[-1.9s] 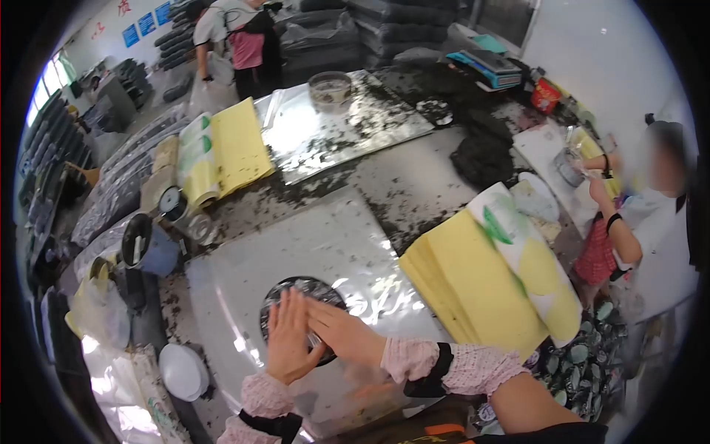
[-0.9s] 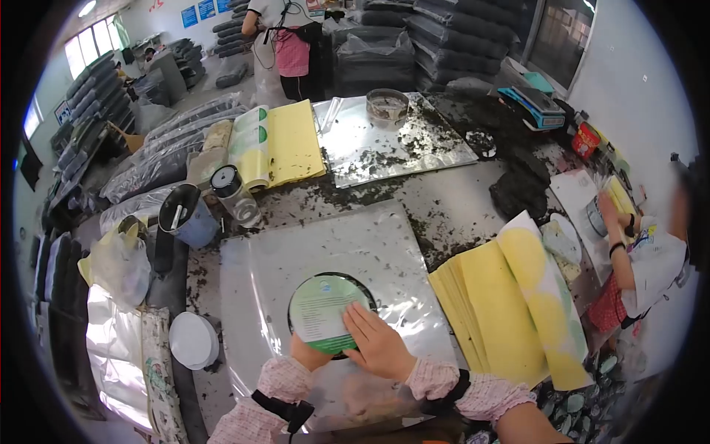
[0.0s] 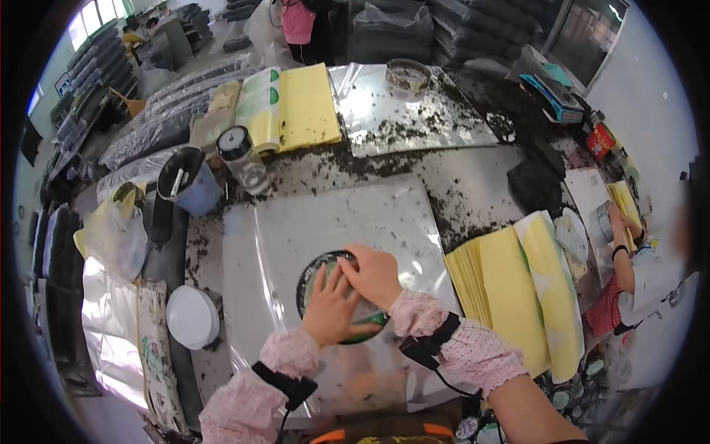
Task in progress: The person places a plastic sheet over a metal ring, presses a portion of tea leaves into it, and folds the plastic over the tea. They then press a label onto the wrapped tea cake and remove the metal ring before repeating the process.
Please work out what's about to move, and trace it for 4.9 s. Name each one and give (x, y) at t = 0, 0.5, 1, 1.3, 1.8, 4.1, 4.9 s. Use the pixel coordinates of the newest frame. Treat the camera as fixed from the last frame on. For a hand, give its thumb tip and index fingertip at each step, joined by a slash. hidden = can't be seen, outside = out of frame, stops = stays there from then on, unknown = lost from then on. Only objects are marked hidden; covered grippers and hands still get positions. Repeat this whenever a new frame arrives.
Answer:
metal ring: (342, 295) (357, 327) (355, 334) (342, 350) (333, 365) (335, 299) (335, 299)
white paper disc: hidden hidden hidden hidden (187, 320) (191, 306) (330, 294)
round portion of dark tea leaves: hidden hidden hidden hidden hidden (471, 180) (432, 193)
left hand: (374, 323)/(362, 275) (306, 307)/(304, 294) (252, 435)/(251, 427) (272, 406)/(266, 401) (272, 409)/(268, 403) (192, 324)/(189, 320) (328, 328)/(332, 317)
right hand: (346, 262)/(346, 253) (409, 306)/(406, 290) (390, 333)/(392, 313) (369, 387)/(378, 375) (366, 403)/(373, 390) (497, 181)/(516, 181) (466, 213)/(466, 203)

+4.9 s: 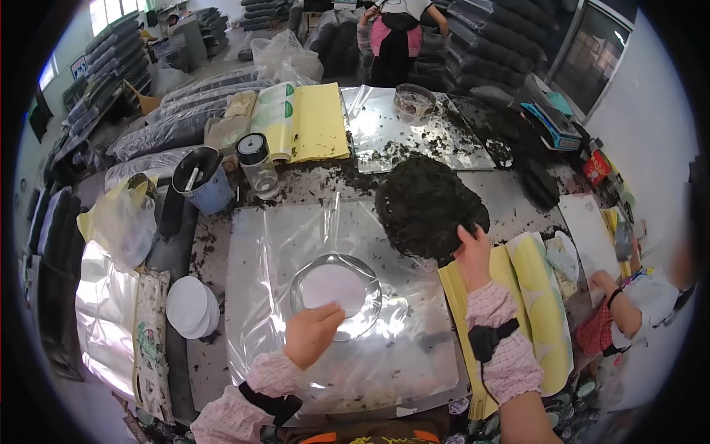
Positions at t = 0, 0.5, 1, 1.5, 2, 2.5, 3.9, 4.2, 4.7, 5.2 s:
round portion of dark tea leaves: (430, 209) (332, 295) (336, 296) (335, 295) hidden hidden hidden hidden hidden hidden
round portion of dark tea leaves: hidden (452, 214) (452, 214) (457, 209) (341, 288) (336, 294) (333, 305) stops
left hand: (327, 324)/(333, 313) (333, 335)/(313, 266) (328, 328)/(325, 270) (356, 322)/(354, 280) (306, 288)/(302, 264) (340, 305)/(354, 274) (349, 355)/(333, 317) (340, 330)/(325, 333) (340, 313)/(312, 272) (332, 301)/(317, 283)
right hand: (460, 228)/(461, 219) (358, 316)/(362, 253) (345, 304)/(342, 272) (455, 243)/(456, 218) (354, 336)/(341, 300) (321, 330)/(322, 285) (344, 329)/(345, 322) (436, 294)/(437, 285) (339, 313)/(326, 292) (332, 305)/(328, 286)

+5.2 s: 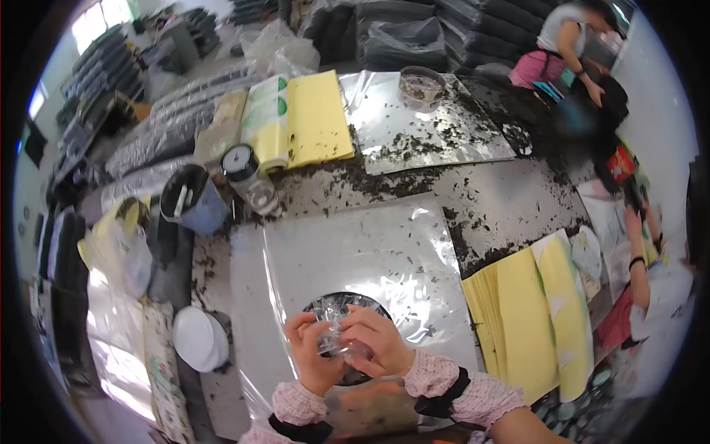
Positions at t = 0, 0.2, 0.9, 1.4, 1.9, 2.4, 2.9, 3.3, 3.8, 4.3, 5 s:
metal ring: (347, 337) (347, 337) (347, 337) (347, 337) (347, 337) (347, 337) (347, 337) (347, 337) (345, 365) (370, 380) (333, 385)
clear plastic sheet: (345, 333) (345, 335) (346, 333) (346, 333) (346, 333) (346, 333) (346, 333) (346, 333) (346, 333) (284, 353) hidden
round portion of dark tea leaves: (347, 335) (347, 335) (347, 335) (347, 335) (347, 335) (347, 335) (347, 335) (347, 335) (347, 335) (284, 354) hidden
yellow label backing sheet: (564, 313) (564, 313) (558, 300) (526, 331) stops
round green label: hidden hidden hidden (582, 366) (584, 368) (643, 285) (348, 352) (347, 343) (346, 361) (285, 364) hidden
left hand: (345, 337)/(327, 321) (345, 344)/(341, 324) (372, 359)/(354, 317) (367, 358)/(357, 317) unknown
right hand: (345, 347)/(340, 327) (354, 354)/(348, 343) (564, 318)/(572, 320) (563, 383)/(569, 373) (566, 381)/(573, 374) (613, 318)/(619, 307) (357, 368)/(359, 323) (332, 364)/(323, 330) (361, 350)/(346, 339) (410, 355)/(403, 341) (361, 424)/(373, 410)

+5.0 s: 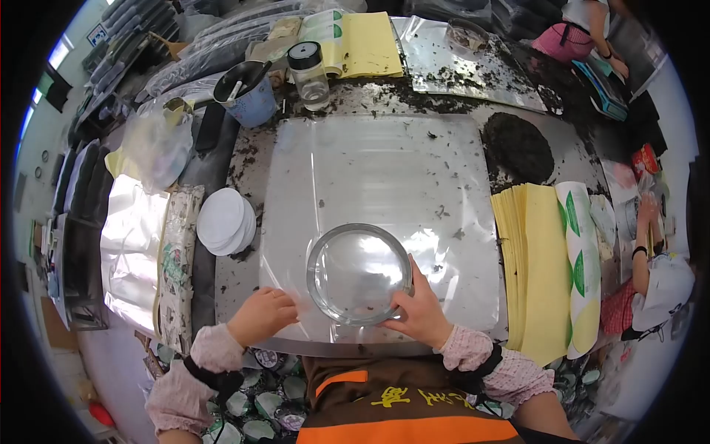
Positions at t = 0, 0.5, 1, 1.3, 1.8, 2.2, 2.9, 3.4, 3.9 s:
metal ring: (359, 274) (369, 308) (390, 213) stops
round portion of dark tea leaves: (518, 147) (518, 147) (518, 147) (518, 147) (518, 147) (521, 153) (392, 207) (387, 216) (392, 214)
left hand: (291, 322)/(291, 315) (293, 323)/(295, 320) (315, 323)/(312, 315) (301, 333)/(305, 325) (234, 233)/(232, 227) (225, 231)/(225, 228) (359, 272)/(359, 260) (373, 255)/(376, 183) (398, 228)/(398, 193)
right hand: (382, 323)/(397, 305) (401, 352)/(410, 335) (397, 276)/(415, 251) (428, 368)/(420, 353) (517, 171)/(534, 153) (553, 149)/(557, 148) (396, 275)/(392, 236) (396, 218)/(399, 185) (451, 168)/(461, 152)

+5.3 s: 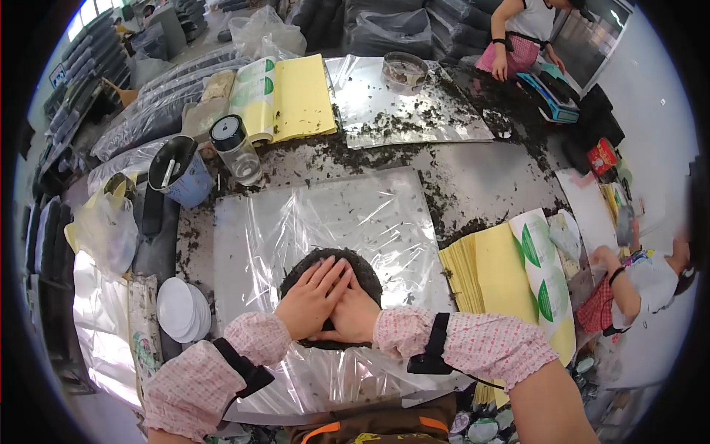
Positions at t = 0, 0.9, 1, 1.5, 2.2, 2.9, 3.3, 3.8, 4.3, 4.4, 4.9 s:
clear plastic sheet: (331, 291) (331, 291) (328, 287) (316, 280) (327, 300) (336, 304) stops
round green label: (552, 296) (552, 296) (552, 296) (552, 296) (552, 296) (552, 296) (552, 296) (601, 312) (337, 312) stops
left hand: (331, 304)/(348, 273) (217, 324)/(208, 305) (248, 337)/(223, 308) (329, 330)/(317, 319) (332, 305)/(298, 278) (360, 325)/(347, 279) (360, 326)/(344, 281) (369, 332)/(346, 281) (355, 333)/(356, 300) (354, 332)/(355, 302) (338, 319)/(328, 286)
right hand: (314, 340)/(314, 288) (317, 330)/(318, 297) (320, 355)/(322, 338) (341, 317)/(349, 291) (313, 301)/(295, 275) (359, 313)/(355, 301) (502, 301)/(510, 287) (602, 330)/(599, 323) (350, 356)/(362, 303) (341, 343)/(352, 290) (323, 325)/(314, 281)

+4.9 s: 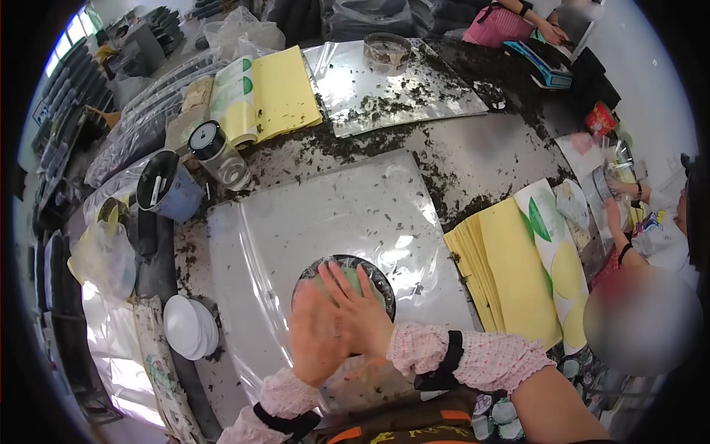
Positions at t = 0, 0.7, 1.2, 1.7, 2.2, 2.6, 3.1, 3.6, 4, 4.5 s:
metal ring: (344, 304) (342, 354) (345, 347) (343, 341) (331, 348) (326, 348) (311, 439) (333, 296) stops
clear plastic sheet: (344, 302) (344, 302) (334, 317) hidden hidden hidden hidden hidden hidden hidden
round portion of dark tea leaves: (344, 302) (344, 302) (333, 319) hidden hidden hidden hidden hidden hidden hidden
round green label: (344, 307) (348, 330) (334, 327) hidden hidden hidden hidden hidden hidden hidden
white paper disc: hidden hidden (183, 325) (183, 325) (183, 325) (183, 325) (183, 325) (183, 325) (182, 321) (184, 304)
left hand: (343, 321)/(328, 288) (365, 362)/(370, 341) (286, 327)/(275, 314) (262, 436)/(259, 427) (283, 414)/(279, 411) (286, 414)/(282, 410) (277, 385)/(279, 386) (294, 410)/(292, 409) (198, 343)/(194, 342) (206, 333)/(204, 332)
right hand: (329, 327)/(314, 283) (375, 339)/(364, 332) (389, 318)/(380, 302) (375, 354)/(375, 322) (364, 387)/(374, 372) (357, 387)/(368, 372) outside/(355, 430) (358, 356)/(364, 330) (439, 415)/(422, 412) (420, 376)/(416, 368)

